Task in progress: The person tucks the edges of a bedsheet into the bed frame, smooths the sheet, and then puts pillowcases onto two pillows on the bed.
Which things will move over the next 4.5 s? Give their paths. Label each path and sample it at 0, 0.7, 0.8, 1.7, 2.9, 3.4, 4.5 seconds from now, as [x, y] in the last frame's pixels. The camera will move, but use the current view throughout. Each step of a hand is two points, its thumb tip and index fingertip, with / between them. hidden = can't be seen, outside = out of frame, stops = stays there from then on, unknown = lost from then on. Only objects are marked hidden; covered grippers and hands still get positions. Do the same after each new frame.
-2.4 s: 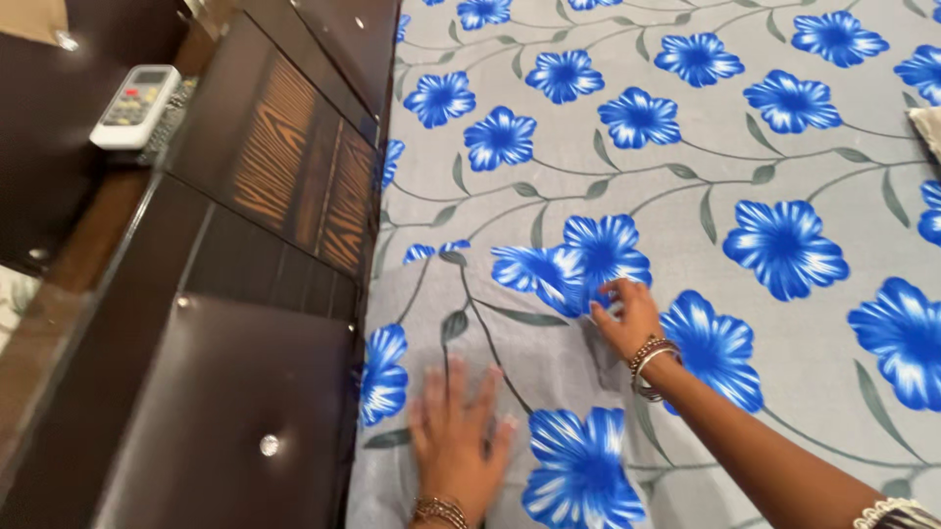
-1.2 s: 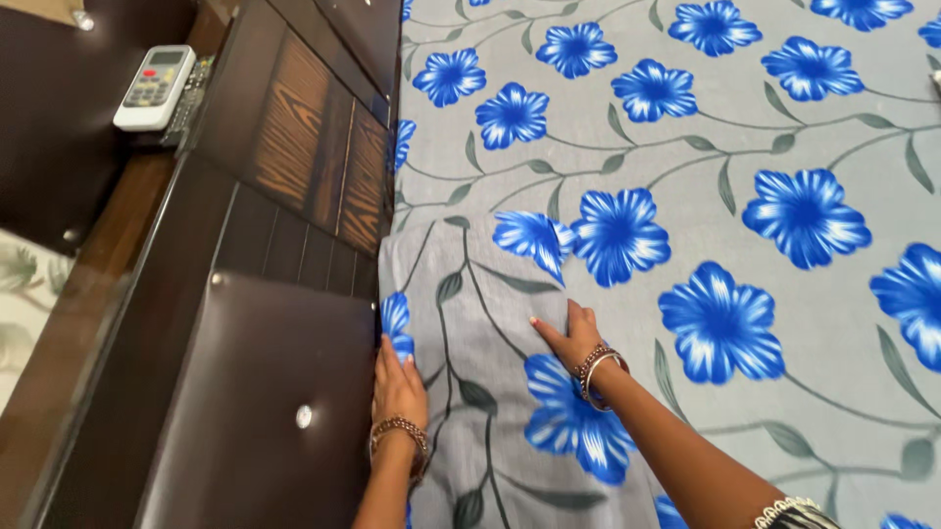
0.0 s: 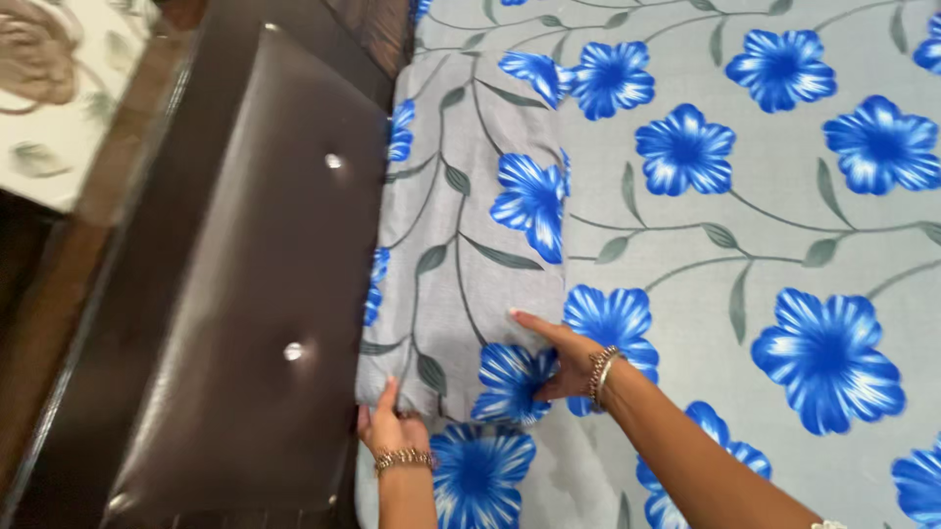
pillow in grey floral case: [468, 223] [470, 223] [469, 229] [458, 237] [447, 227] [438, 230] [463, 212]
left hand: [391, 380]/[361, 397] [459, 375]/[495, 412] [465, 369]/[475, 406] [543, 177]/[525, 162] [543, 104]/[535, 102] [543, 107]/[553, 97] [545, 318]/[553, 280]
right hand: [515, 327]/[556, 341] [526, 312]/[550, 332] [524, 325]/[554, 349] [504, 204]/[512, 222] [501, 150]/[526, 159] [537, 234]/[545, 235] [519, 362]/[549, 336]

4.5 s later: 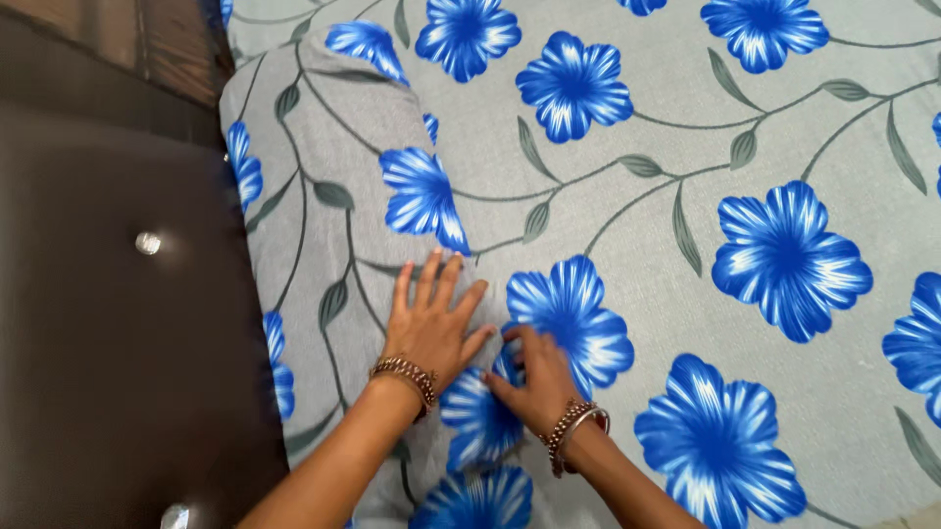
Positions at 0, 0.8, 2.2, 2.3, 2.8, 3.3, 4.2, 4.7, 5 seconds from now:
left hand: [493, 335]/[486, 288] [356, 432]/[373, 421] [358, 375]/[297, 358] [362, 358]/[321, 324] [342, 220]/[317, 178] [311, 112]/[297, 77] [297, 96]/[242, 82] [338, 202]/[291, 173] [351, 283]/[297, 262]
right hand: [484, 392]/[507, 345] [471, 385]/[520, 375] [399, 339]/[390, 281] [390, 320]/[377, 264] [345, 186]/[323, 139] [321, 121]/[303, 77] [315, 93]/[333, 35] [347, 209]/[348, 149] [370, 272]/[369, 205]

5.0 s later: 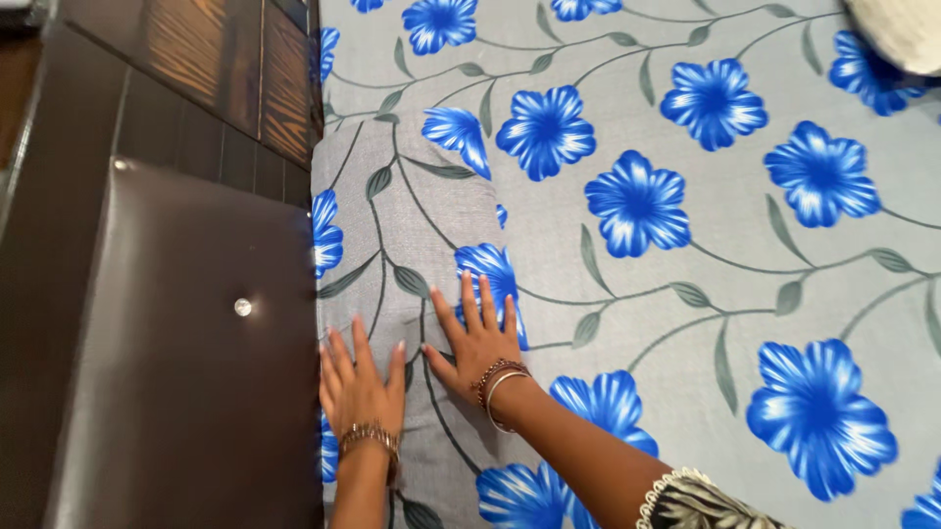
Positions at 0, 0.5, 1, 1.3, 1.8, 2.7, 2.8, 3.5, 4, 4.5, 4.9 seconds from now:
cream striped pillow: [903, 32] [903, 32] [903, 32] [903, 32] [903, 32] outside [899, 71] [836, 277] stops
grey pillowcase with blue flowers: hidden outside outside outside outside outside outside [668, 241] [734, 253] [761, 246] [720, 236]
left hand: [401, 350]/[354, 319] [472, 346]/[455, 319] [872, 176]/[865, 157] [940, 115]/[937, 89] [904, 95]/outside [865, 121]/[877, 87] [811, 188]/[801, 158] [637, 289]/[621, 266] [722, 202]/[688, 195] [759, 246]/[703, 202] [582, 206]/[562, 202]
right hand: [425, 347]/[436, 284] [609, 339]/[605, 298] [927, 219]/[910, 189] outside outside outside outside [762, 272]/[765, 234] [792, 231]/[769, 227] [863, 205]/[890, 168] [885, 222]/[878, 230]

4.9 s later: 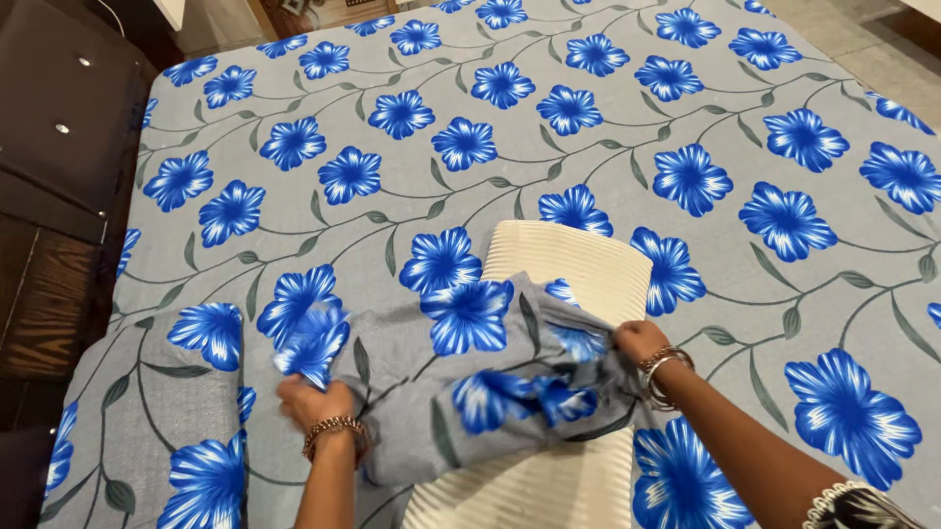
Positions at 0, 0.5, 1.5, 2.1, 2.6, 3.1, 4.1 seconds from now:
cream striped pillow: [547, 419] [547, 419] [547, 419] [592, 420] [640, 449] [611, 420] [613, 410]
grey pillowcase with blue flowers: [470, 375] [465, 389] [377, 330] [378, 328] [379, 322] [370, 309] [368, 310]
left hand: [329, 374]/[315, 371] [527, 442]/[539, 420] [311, 444]/[323, 416] [454, 400]/[442, 372] [433, 367]/[441, 361] [472, 351]/[498, 348] [473, 316]/[476, 309]
right hand: [614, 339]/[618, 343] [533, 346]/[542, 278] [476, 368]/[487, 368] [524, 343]/[552, 326] [464, 462]/[486, 426] [450, 391]/[453, 373] [491, 310]/[499, 304]

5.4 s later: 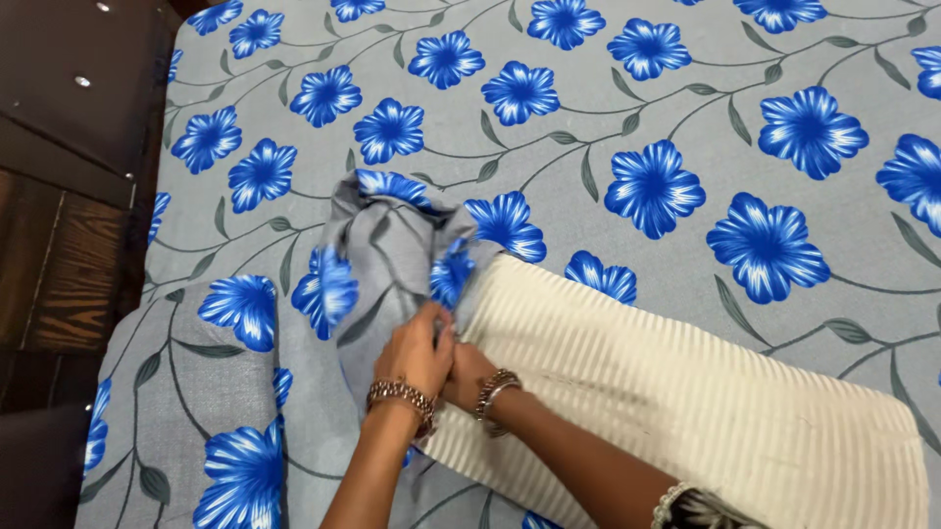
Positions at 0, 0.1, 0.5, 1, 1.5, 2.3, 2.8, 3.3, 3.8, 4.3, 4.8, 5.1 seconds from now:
cream striped pillow: [669, 419] [672, 420] [661, 429] [667, 424] [679, 415] [613, 472] [656, 492] [605, 460] [592, 462] [600, 496] [610, 496] [569, 505]
grey pillowcase with blue flowers: [394, 279] [396, 287] [396, 289] [476, 251] [468, 254] [402, 334] [468, 346] [531, 266] [503, 282] [486, 320] [524, 322] [532, 330]
left hand: [453, 327]/[444, 320] [456, 343]/[440, 332] [484, 264]/[451, 246] [578, 328]/[585, 303] [432, 358]/[423, 328] [456, 388]/[441, 370] [658, 368]/[648, 353] [452, 381]/[448, 347] [458, 426]/[463, 412] [610, 358]/[578, 327] [597, 421]/[588, 415] [463, 393]/[424, 387]
right hand: [431, 365]/[437, 360] [471, 349]/[475, 344] [539, 330]/[548, 306] [624, 268]/[624, 267] [518, 403]/[516, 331] [542, 351]/[580, 309] [551, 377]/[554, 350] [610, 358]/[641, 339] [614, 313]/[616, 313] [580, 394]/[585, 388] [606, 407]/[605, 384] [602, 448]/[599, 420]

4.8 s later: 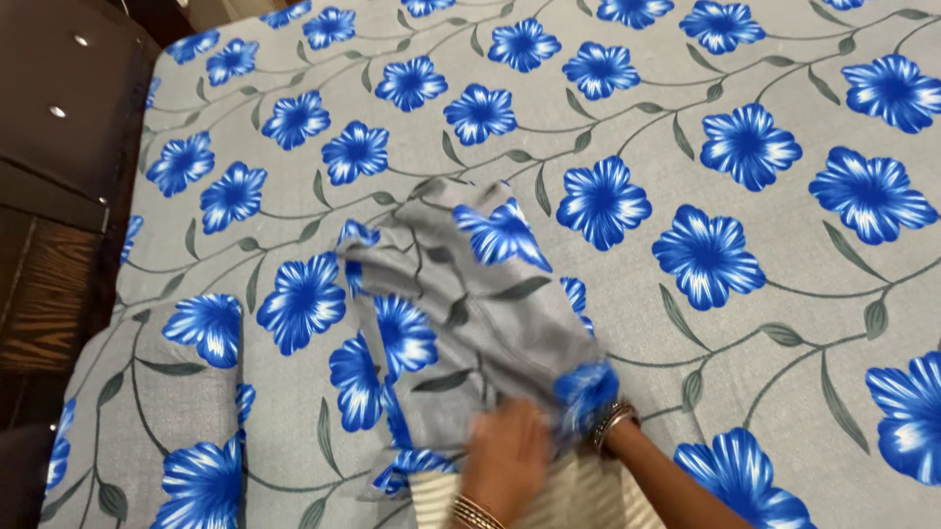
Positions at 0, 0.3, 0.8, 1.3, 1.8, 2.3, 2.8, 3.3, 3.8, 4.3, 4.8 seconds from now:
cream striped pillow: [566, 500] [523, 510] [592, 492] hidden hidden hidden hidden hidden hidden hidden hidden
grey pillowcase with blue flowers: [470, 331] [483, 338] [440, 317] [493, 359] [511, 381] [509, 388] [522, 396] [496, 383] [503, 396] [491, 410] [493, 414]
left hand: [540, 425]/[533, 419] [420, 402]/[385, 397] [559, 384]/[523, 344] [448, 393]/[451, 380] [407, 394]/[398, 376] [386, 390]/[388, 384] [416, 373]/[413, 364] [558, 321]/[555, 320] [470, 353]/[476, 332] [412, 422]/[405, 427] [438, 463]/[393, 433]
right hand: [559, 412]/[561, 390] [552, 451]/[551, 425] [562, 406]/[559, 390] [591, 371]/[572, 352] [594, 361]/[606, 358] [625, 417]/[619, 413] [625, 358]/[627, 366] [573, 345]/[560, 346] [588, 376]/[580, 365] [539, 379]/[541, 338] [527, 431]/[574, 374]

